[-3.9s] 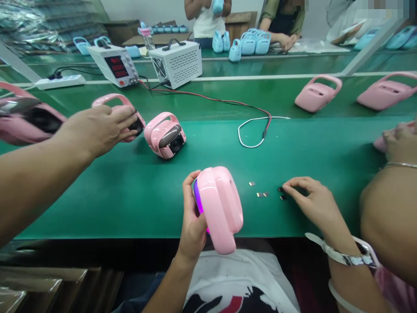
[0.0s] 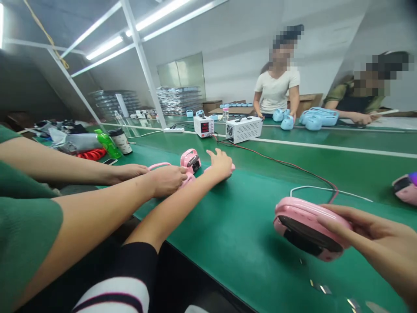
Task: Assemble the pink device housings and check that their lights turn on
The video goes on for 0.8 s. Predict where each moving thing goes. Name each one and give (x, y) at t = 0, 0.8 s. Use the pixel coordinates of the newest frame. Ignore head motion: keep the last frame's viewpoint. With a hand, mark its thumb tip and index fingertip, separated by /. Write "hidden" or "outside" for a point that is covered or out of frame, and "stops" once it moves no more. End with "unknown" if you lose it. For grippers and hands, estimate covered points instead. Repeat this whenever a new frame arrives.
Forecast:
pink speaker with handle: (229, 169) (244, 171)
left hand: (230, 170)/(230, 162) (211, 152)/(209, 147)

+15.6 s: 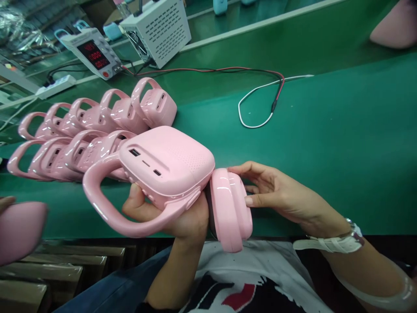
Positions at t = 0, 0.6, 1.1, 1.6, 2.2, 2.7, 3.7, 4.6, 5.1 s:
pink speaker with handle: (160, 170) (148, 179) (174, 181) (186, 187) (188, 192) (181, 191) (180, 192) (180, 191) (166, 189)
pink speaker with handle: (229, 209) (226, 213) (223, 218) (221, 217) (222, 216) (225, 214) (222, 214) (227, 213) (222, 213)
left hand: (129, 188)/(146, 197) (126, 179)/(131, 187) (173, 182)/(152, 153) (187, 190)/(167, 157) (190, 195)/(173, 163) (179, 188)/(169, 162) (179, 189)/(169, 162) (175, 184)/(167, 161) (155, 192)/(166, 183)
right hand: (238, 202)/(227, 173) (243, 202)/(240, 200) (296, 183)/(295, 183) (223, 196)/(225, 170) (220, 198)/(223, 172) (222, 201)/(225, 172) (220, 200)/(221, 172) (227, 198)/(226, 170) (295, 179)/(286, 166)

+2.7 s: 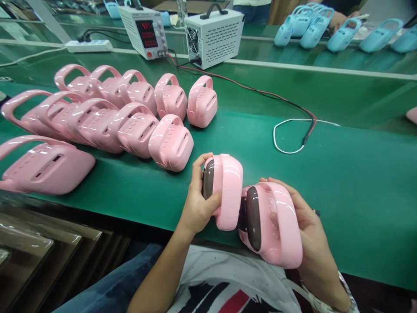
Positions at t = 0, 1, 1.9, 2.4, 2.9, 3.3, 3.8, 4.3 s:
pink speaker with handle: (223, 190) (224, 190) (221, 189) (201, 183) (247, 150) (289, 147) (279, 156) (261, 140)
left hand: (227, 186)/(213, 158) (230, 187)/(214, 158) (224, 182)/(210, 157) (194, 182)/(199, 177) (261, 142)/(240, 115) (297, 151)/(281, 116) (287, 157)/(273, 124) (260, 130)/(248, 124)
right hand: (262, 210)/(266, 184) (261, 209)/(266, 183) (267, 209)/(264, 182) (337, 209)/(321, 195) (319, 174)/(311, 154) (312, 138)/(283, 126) (299, 144)/(280, 132) (315, 154)/(302, 155)

